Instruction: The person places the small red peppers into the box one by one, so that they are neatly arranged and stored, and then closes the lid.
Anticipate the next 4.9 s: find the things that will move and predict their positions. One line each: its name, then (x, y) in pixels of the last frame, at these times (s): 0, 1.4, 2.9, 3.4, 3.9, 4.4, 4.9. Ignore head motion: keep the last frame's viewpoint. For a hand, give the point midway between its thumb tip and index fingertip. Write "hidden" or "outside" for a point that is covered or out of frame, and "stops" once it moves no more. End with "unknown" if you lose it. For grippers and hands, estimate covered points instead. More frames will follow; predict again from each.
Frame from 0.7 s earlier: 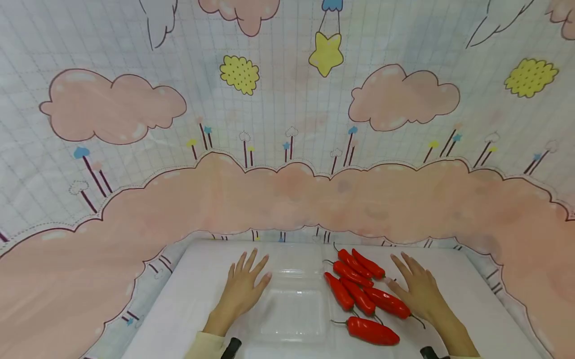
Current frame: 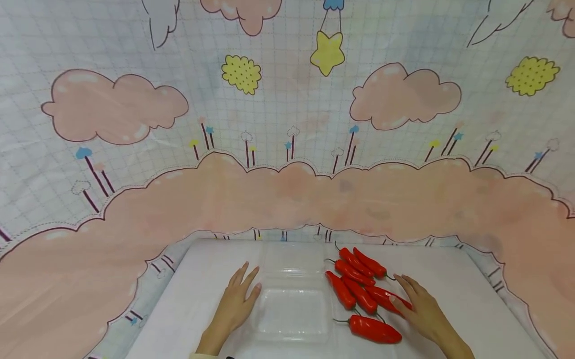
small red pepper: (388, 300) (389, 299) (394, 296) (392, 291) (386, 286) (377, 283) (363, 281)
left hand: (254, 275) (252, 293) stops
right hand: (384, 288) (385, 299) (392, 300) (390, 294) (381, 288) (373, 285) (360, 283)

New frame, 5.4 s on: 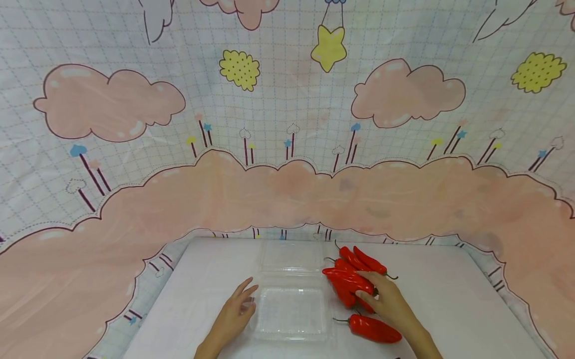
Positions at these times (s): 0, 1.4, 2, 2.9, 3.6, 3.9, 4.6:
small red pepper: (349, 280) (318, 284) (303, 283) (289, 286) (287, 289) stops
right hand: (349, 283) (318, 284) (303, 284) (290, 286) (289, 289) stops

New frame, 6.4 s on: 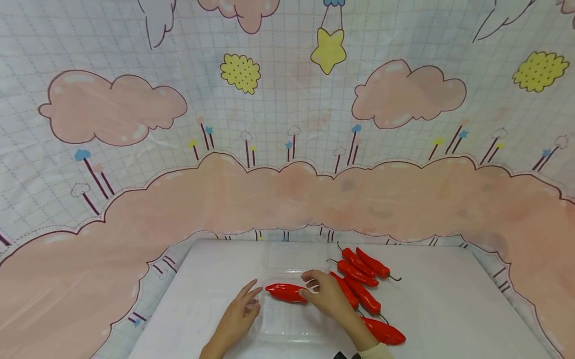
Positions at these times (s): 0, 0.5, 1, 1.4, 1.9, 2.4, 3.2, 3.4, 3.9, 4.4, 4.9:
right hand: (293, 285) (297, 283) (307, 284) (315, 287) (329, 293) (343, 297) (360, 307) (362, 310) (367, 315) (370, 320) (373, 324)

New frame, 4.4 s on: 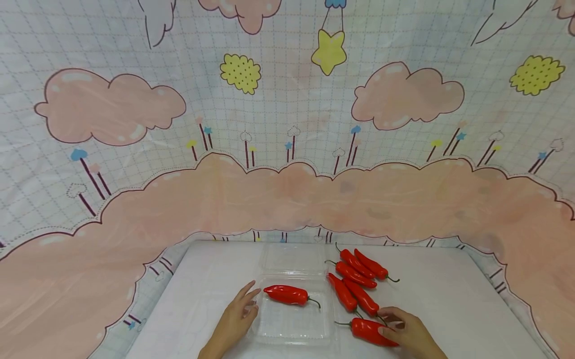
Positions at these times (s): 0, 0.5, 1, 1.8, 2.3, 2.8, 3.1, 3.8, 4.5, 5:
small red pepper: (375, 332) (375, 332) (376, 333) (380, 330) (384, 328) (388, 323) (391, 318) (392, 302) (386, 291) (379, 287)
right hand: (369, 321) (372, 325) (369, 331) (373, 333) (379, 332) (385, 326) (387, 321) (389, 304) (383, 294) (376, 288)

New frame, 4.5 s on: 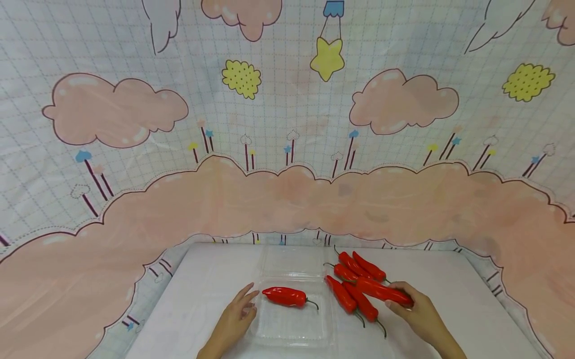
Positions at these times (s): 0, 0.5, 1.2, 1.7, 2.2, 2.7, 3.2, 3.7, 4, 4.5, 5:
small red pepper: (383, 291) (375, 287) (359, 288) (349, 289) (337, 291) (326, 294) (318, 295) (309, 296) (303, 297) (296, 301) (293, 303)
right hand: (380, 295) (373, 290) (357, 291) (346, 292) (334, 294) (323, 296) (314, 298) (305, 298) (301, 301) (293, 304) (290, 307)

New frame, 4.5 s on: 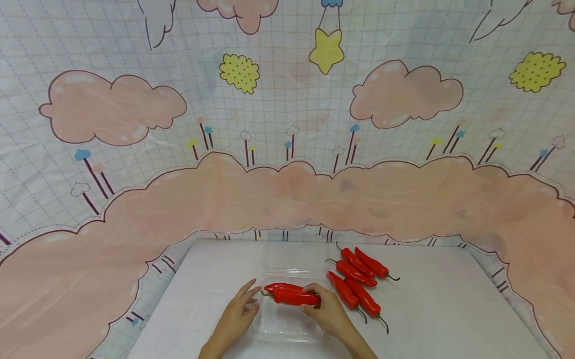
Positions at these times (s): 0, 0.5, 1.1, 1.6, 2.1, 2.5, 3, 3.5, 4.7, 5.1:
small red pepper: (297, 298) (294, 300) (293, 303) (293, 306) (294, 315) (293, 320) stops
right hand: (295, 301) (292, 303) (290, 306) (291, 308) (289, 303) (289, 299) (288, 294) (296, 292) (324, 291) (332, 290)

